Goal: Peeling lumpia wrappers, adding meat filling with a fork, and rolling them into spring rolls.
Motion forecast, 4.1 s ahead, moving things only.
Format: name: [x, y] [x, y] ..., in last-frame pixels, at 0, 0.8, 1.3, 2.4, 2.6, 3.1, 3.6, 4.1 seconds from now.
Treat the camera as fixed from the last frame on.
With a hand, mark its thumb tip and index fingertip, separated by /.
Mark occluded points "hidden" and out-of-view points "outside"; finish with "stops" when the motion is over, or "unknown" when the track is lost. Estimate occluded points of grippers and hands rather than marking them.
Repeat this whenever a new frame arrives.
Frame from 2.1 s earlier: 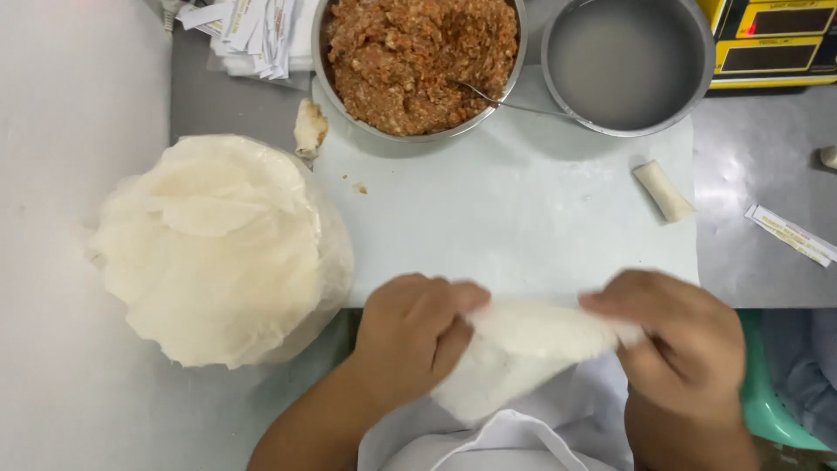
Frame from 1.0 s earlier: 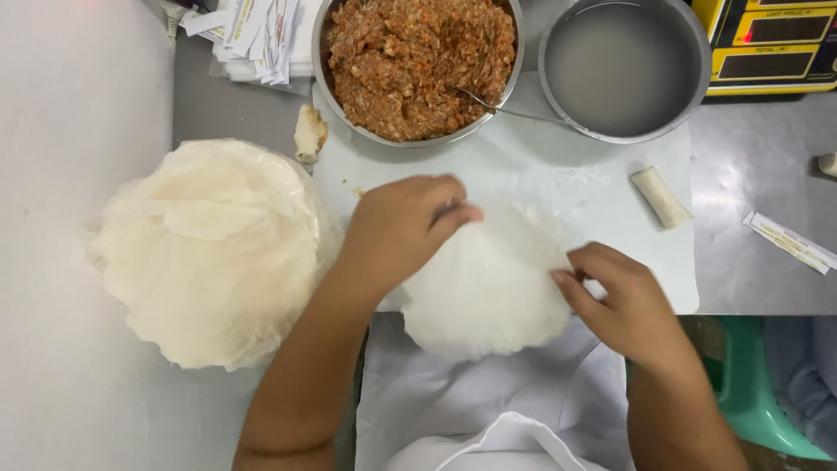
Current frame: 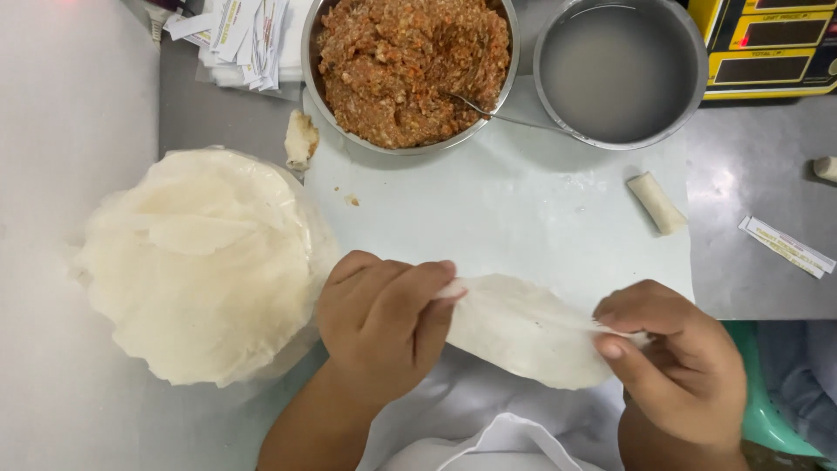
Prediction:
thin lumpia wrapper: [530, 327] [474, 243] stops
metal fork: [510, 119] [510, 119] [510, 119] [510, 119] [492, 112] [523, 72] [527, 117] [534, 276]
dollop of meat filling: hidden hidden hidden hidden hidden hidden [458, 119] [472, 290]
left hand: [447, 287]/[447, 276] [505, 336]/[499, 308] [512, 349]/[518, 280] [491, 315]/[516, 285] [483, 313]/[505, 294] [487, 307]/[491, 306] [489, 309]/[492, 306] [459, 319]/[466, 337]
right hand: [607, 340]/[611, 325] [599, 137]/[599, 115] [491, 262]/[466, 216] [503, 192]/[503, 183] [556, 129]/[534, 140] [604, 105]/[581, 123] [571, 119]/[564, 129] [547, 270]/[566, 290]

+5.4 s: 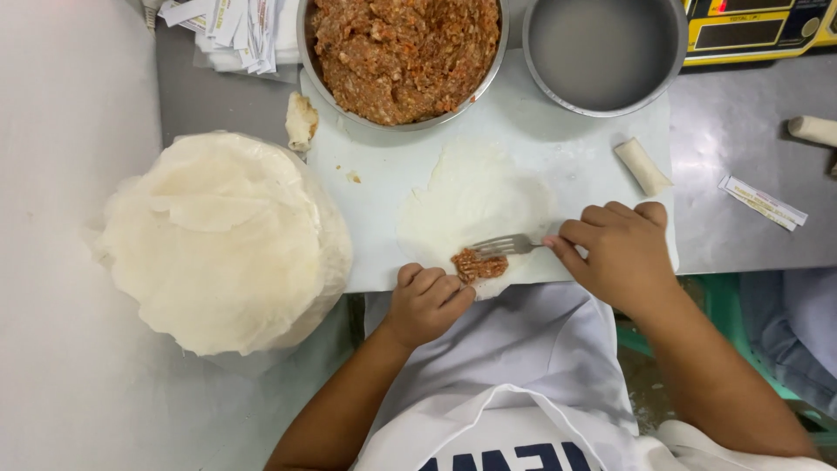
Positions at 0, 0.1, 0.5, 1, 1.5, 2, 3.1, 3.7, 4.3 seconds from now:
metal fork: [530, 243] [524, 242] [513, 246] [518, 98] [504, 101] stops
left hand: [472, 284]/[465, 297] [473, 286]/[466, 297] [476, 290]/[466, 299] [460, 283]/[456, 291] [466, 276]/[462, 279] [468, 277]/[468, 272] [474, 267]/[471, 247] [466, 249]/[454, 231] [435, 267]/[445, 242]
right hand: [553, 238]/[570, 244] [546, 236]/[560, 242] [530, 242]/[546, 249] [545, 107]/[558, 116] [518, 201]/[507, 184] [507, 299]/[511, 251] [488, 266]/[483, 250] [495, 242]/[498, 216] [532, 264]/[516, 235]

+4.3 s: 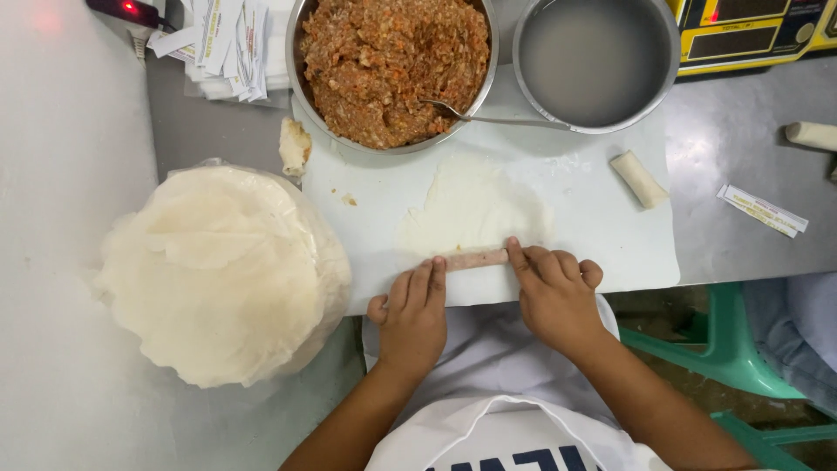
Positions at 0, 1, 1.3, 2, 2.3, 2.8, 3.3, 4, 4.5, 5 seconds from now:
thin lumpia wrapper: [476, 220] [474, 219] [476, 219] [486, 216] [472, 213] [469, 206] [467, 211] [464, 206] [469, 212] [470, 237]
left hand: [432, 285]/[441, 260] [448, 287]/[450, 254] [419, 273]/[436, 254] [473, 267]/[491, 253] [465, 270]/[480, 255] stops
right hand: [529, 276]/[513, 248] [519, 285]/[504, 252] [538, 273]/[516, 253] [539, 264]/[529, 261] [506, 264]/[494, 257] [491, 262]/[480, 261] [491, 191]/[482, 152] [490, 255]/[466, 222] [502, 246]/[490, 200] [450, 222]/[428, 189]

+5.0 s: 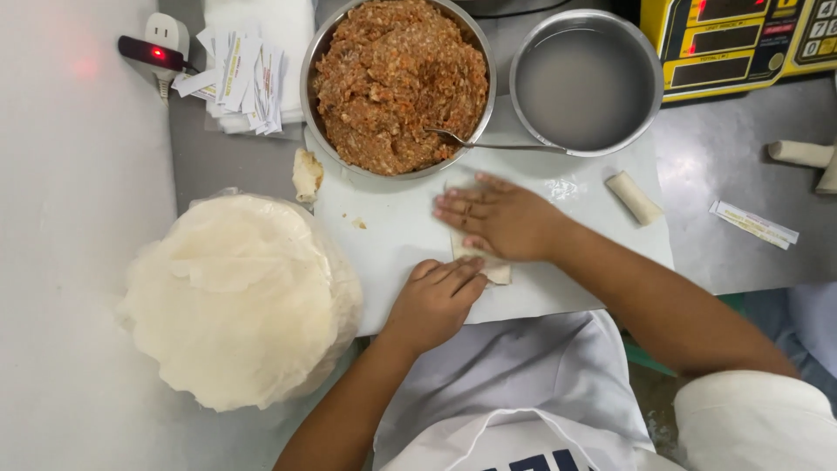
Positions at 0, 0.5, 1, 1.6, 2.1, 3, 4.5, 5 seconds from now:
thin lumpia wrapper: [479, 255] [478, 235] [475, 234] [472, 228] [473, 217] [471, 205] hidden [465, 219]
left hand: [474, 287]/[486, 278] [476, 290]/[482, 265] [473, 281]/[472, 269] [467, 270]/[467, 251] [463, 250]/[470, 235] [455, 220]/[461, 202] [470, 201]/[458, 157] [464, 259]/[467, 241]
right hand: [459, 242]/[437, 211] [480, 212]/[465, 182] [489, 280]/[490, 270] [491, 261]/[490, 251] [492, 242]/[490, 232] [485, 218]/[482, 198] [473, 195]/[469, 156] [476, 231]/[468, 210]

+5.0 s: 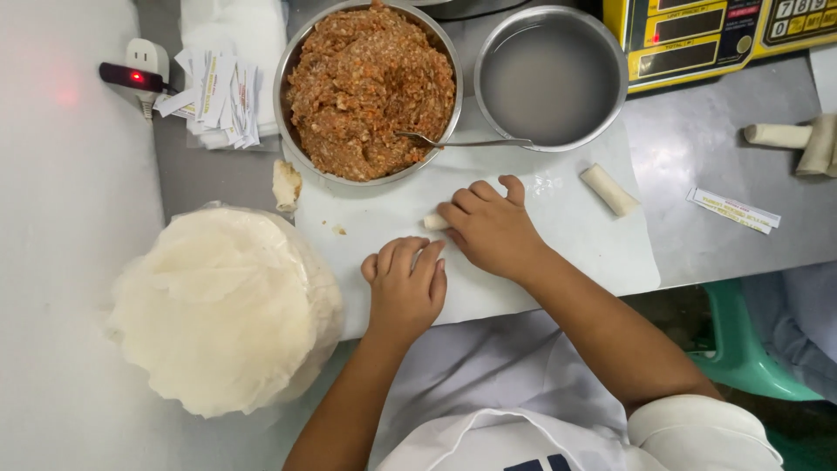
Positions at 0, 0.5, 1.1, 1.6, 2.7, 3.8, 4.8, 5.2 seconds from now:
thin lumpia wrapper: [442, 221] [625, 171] [626, 179] stops
thin lumpia wrapper: hidden hidden hidden [185, 343] [127, 391] [465, 250] [485, 326] [463, 304]
left hand: [440, 262]/[442, 243] [345, 315]/[332, 299] [272, 342]/[274, 337] [299, 334]/[291, 328] [4, 393]/[17, 389] [390, 274]/[407, 256] [473, 334]/[478, 326] [483, 304]/[480, 295]
right hand: [454, 232]/[445, 212] [626, 186]/[633, 163] [655, 174]/[643, 149] [537, 245]/[526, 237] [494, 257]/[480, 255] [510, 313]/[496, 310] [533, 294]/[527, 291] [482, 375]/[494, 284]

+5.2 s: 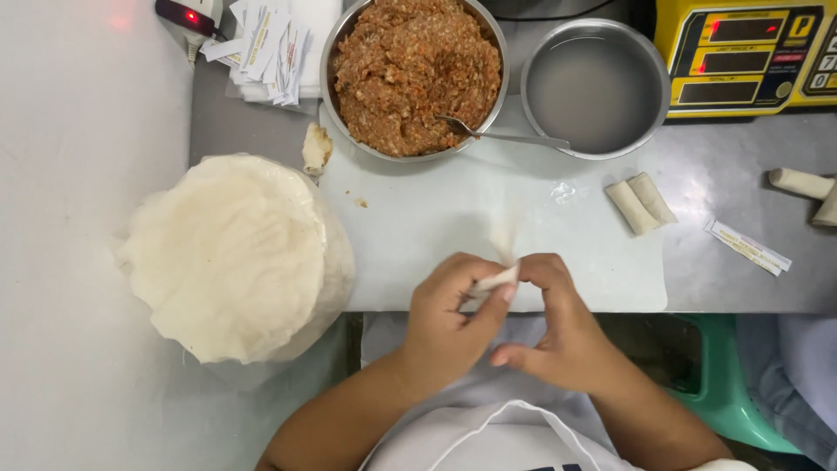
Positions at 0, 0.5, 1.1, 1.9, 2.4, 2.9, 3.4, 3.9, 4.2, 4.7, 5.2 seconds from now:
thin lumpia wrapper: [500, 272] [527, 324] [511, 301] [489, 236] stops
left hand: [505, 287]/[503, 278] [480, 302]/[495, 287] [467, 266]/[458, 264] [469, 278]/[451, 233] [480, 263]/[460, 214] [466, 267]/[442, 220] [450, 281]/[419, 229] [452, 278]/[418, 229] stops
right hand: [488, 359]/[513, 273] [572, 310]/[549, 283] [548, 236]/[558, 212] [577, 138]/[586, 128] [491, 214]/[487, 179] [511, 204]/[515, 166] [444, 291]/[431, 253] [469, 266]/[456, 228] [555, 213]/[550, 191] [561, 209]/[548, 178] [461, 252]/[447, 225]

